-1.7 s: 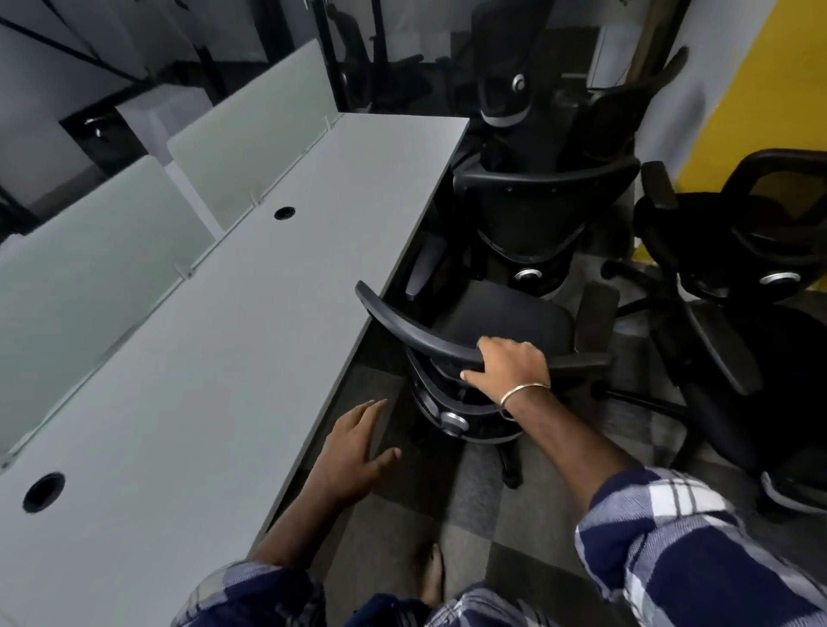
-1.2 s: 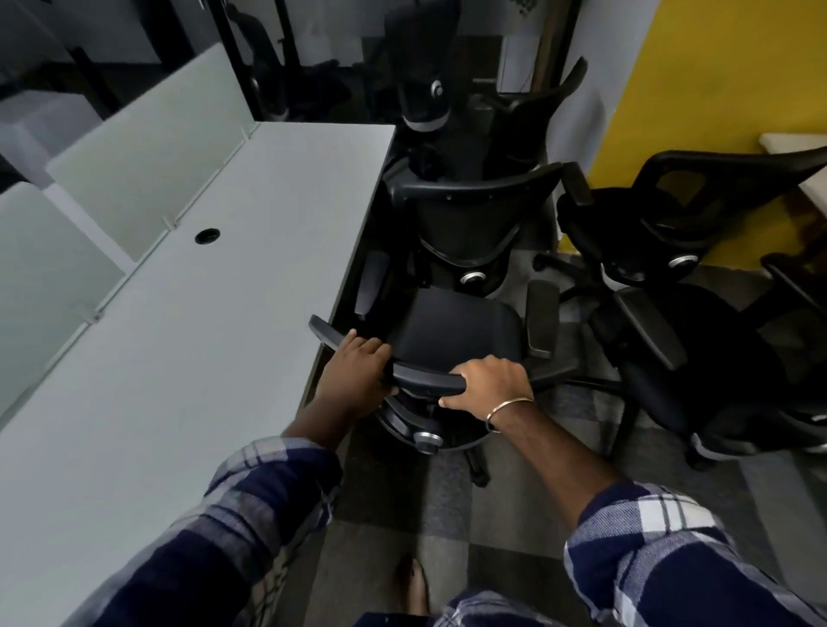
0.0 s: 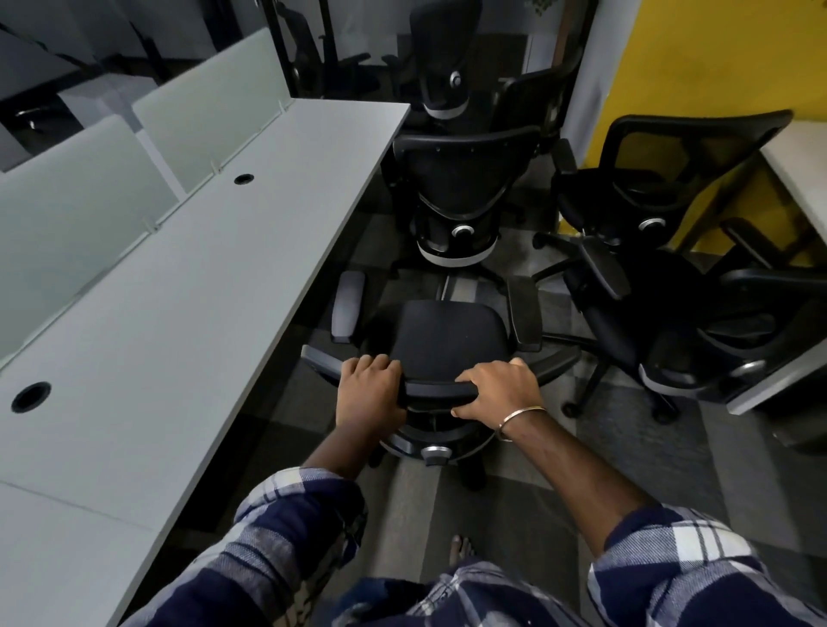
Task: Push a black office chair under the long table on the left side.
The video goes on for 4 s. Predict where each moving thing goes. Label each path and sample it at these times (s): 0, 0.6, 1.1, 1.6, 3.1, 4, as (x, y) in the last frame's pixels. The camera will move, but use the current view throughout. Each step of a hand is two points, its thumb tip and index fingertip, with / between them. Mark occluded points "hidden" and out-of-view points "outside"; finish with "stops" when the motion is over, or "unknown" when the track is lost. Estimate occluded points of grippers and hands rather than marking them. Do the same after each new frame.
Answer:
black mesh-back office chair: (442, 375) (416, 568) outside outside hidden hidden
left hand: (406, 405)/(399, 381) (394, 613)/(389, 568) outside outside unknown
right hand: (450, 404)/(460, 381) (458, 622)/(467, 571) outside unknown

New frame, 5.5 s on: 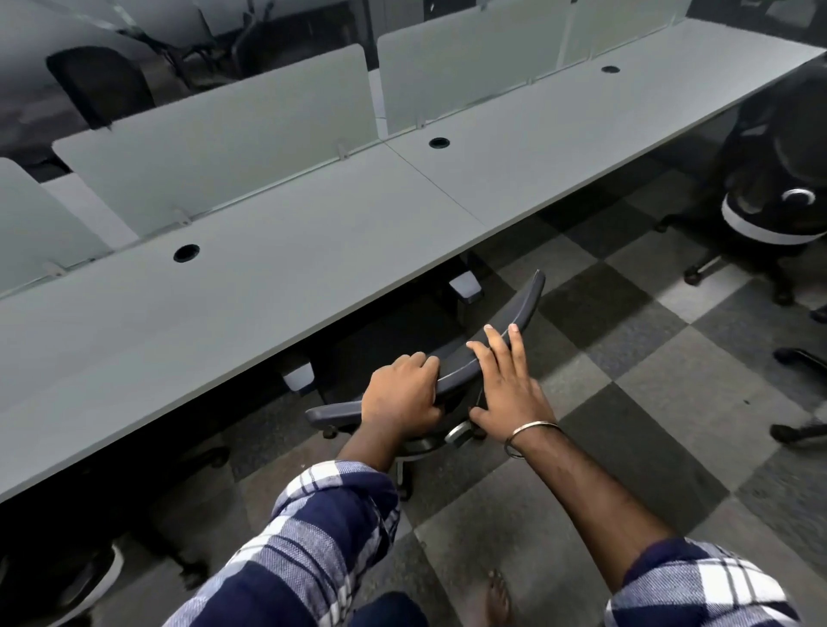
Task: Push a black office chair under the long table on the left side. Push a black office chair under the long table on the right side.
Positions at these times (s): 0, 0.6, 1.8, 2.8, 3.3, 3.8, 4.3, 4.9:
black mesh-back office chair: (420, 375) (411, 327) (393, 305) (384, 323) (384, 323) (384, 323) (384, 323) hidden
left hand: (444, 399)/(430, 380) (460, 333)/(452, 318) (382, 307)/(374, 293) (411, 347)/(414, 300) (504, 388)/(507, 349) (624, 441)/(632, 401) (704, 419)/(715, 394) (823, 359)/outside
right hand: (476, 408)/(475, 340) (486, 340)/(483, 280) (412, 315)/(415, 259) (460, 354)/(472, 310) (581, 429)/(594, 411) (755, 522)/(766, 505) outside outside

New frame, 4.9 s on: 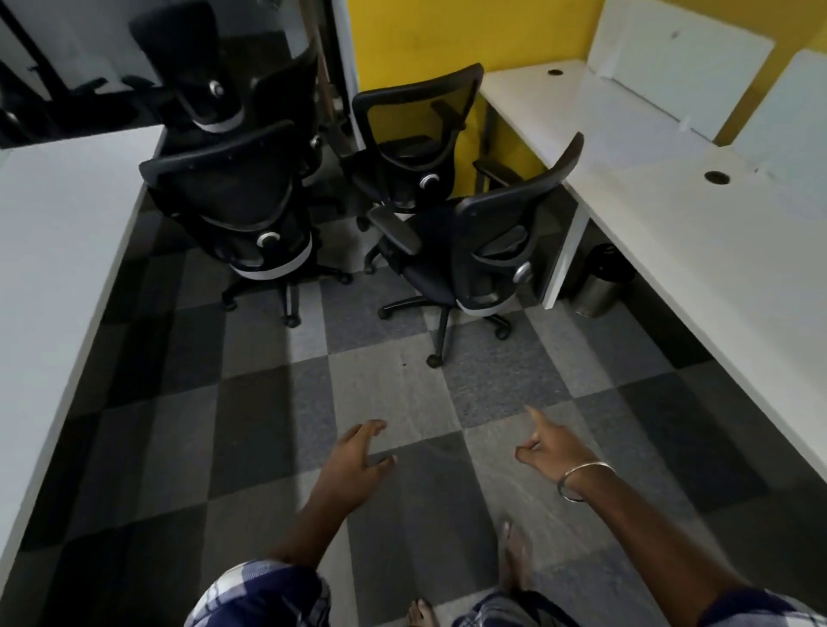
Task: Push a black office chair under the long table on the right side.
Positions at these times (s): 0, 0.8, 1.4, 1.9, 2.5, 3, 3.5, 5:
black mesh-back office chair: (476, 252) (474, 249) (467, 249) (471, 270) (489, 283) (507, 303) (533, 341) (632, 593)
left hand: (389, 457)/(381, 425) (472, 284)/(461, 269) (470, 228)/(459, 202) (458, 223)/(457, 214) (482, 242)/(484, 237) (521, 275)/(516, 262) (548, 341)/(542, 320) outside
right hand: (514, 455)/(523, 407) (555, 184)/(544, 154) (520, 207)/(522, 199) (510, 233)/(510, 218) (538, 252)/(536, 236) (565, 287)/(562, 269) (599, 358)/(596, 331) outside

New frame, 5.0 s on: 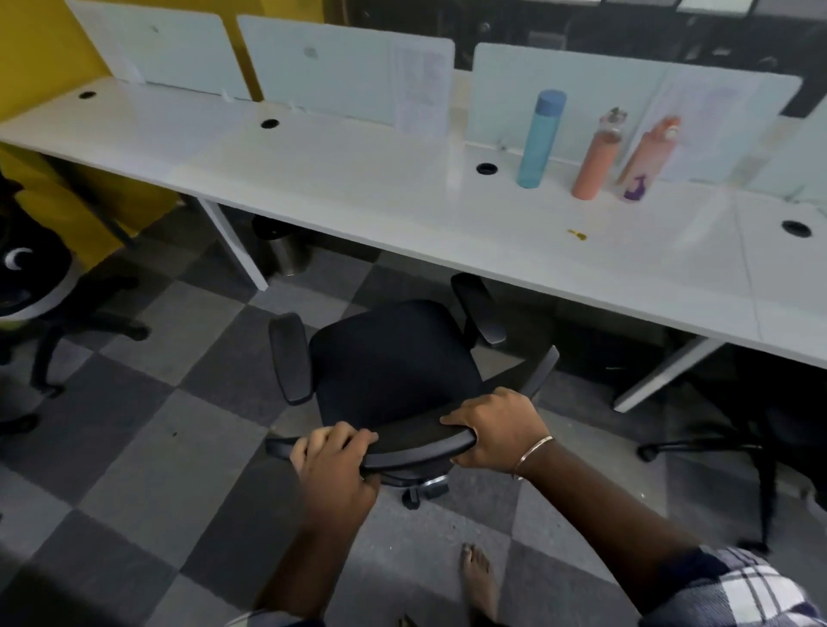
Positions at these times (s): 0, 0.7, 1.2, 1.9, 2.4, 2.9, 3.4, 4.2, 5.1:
black mesh-back office chair: (403, 403) (490, 480) (567, 457) (650, 392) (623, 343) (644, 314) (658, 317) (654, 329) (676, 329)
left hand: (367, 483)/(373, 446) (435, 550)/(454, 514) (473, 516)/(494, 483) (557, 399)/(572, 386) (549, 349)/(563, 338) (600, 344)/(626, 327) (603, 348)/(629, 332) (560, 349)/(580, 335) (583, 343)/(608, 318)
right hand: (452, 453)/(443, 419) (545, 580)/(547, 529) (591, 544)/(599, 505) (673, 446)/(681, 421) (647, 391)/(662, 370) (711, 356)/(716, 329) (717, 362)/(720, 334) (663, 384)/(679, 366) (696, 338)/(684, 336)

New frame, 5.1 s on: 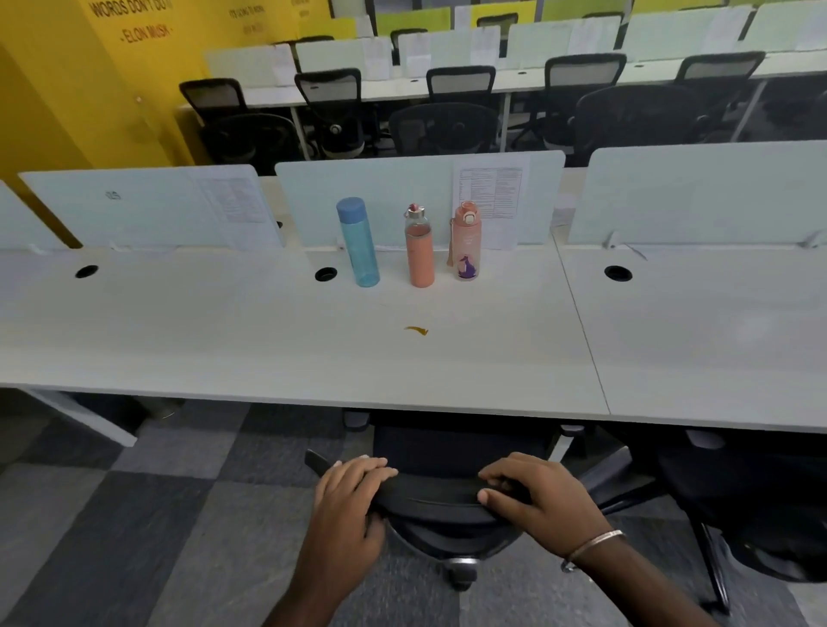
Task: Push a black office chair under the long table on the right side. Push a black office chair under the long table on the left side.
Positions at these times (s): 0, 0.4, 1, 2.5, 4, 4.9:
black mesh-back office chair: (455, 489) (435, 521) (275, 546) hidden hidden hidden
left hand: (373, 520)/(397, 475) (298, 567)/(302, 502) outside outside unknown
right hand: (479, 493)/(478, 482) (368, 504)/(366, 491) outside/(30, 616) outside outside outside

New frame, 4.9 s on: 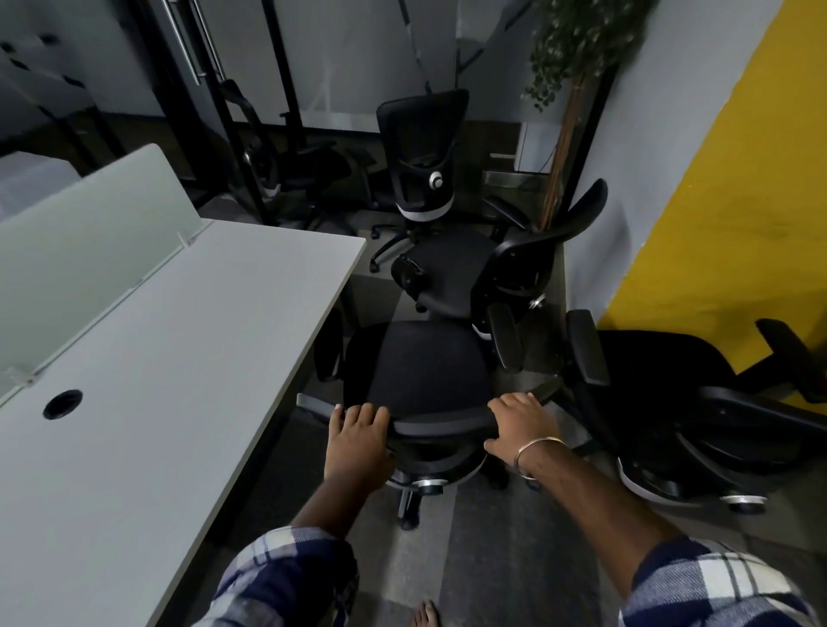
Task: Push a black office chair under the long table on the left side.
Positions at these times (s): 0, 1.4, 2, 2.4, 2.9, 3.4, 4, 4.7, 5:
black mesh-back office chair: (424, 407) (383, 555) outside outside outside outside outside outside outside
left hand: (391, 451)/(387, 417) outside outside unknown
right hand: (487, 436)/(490, 401) outside outside unknown

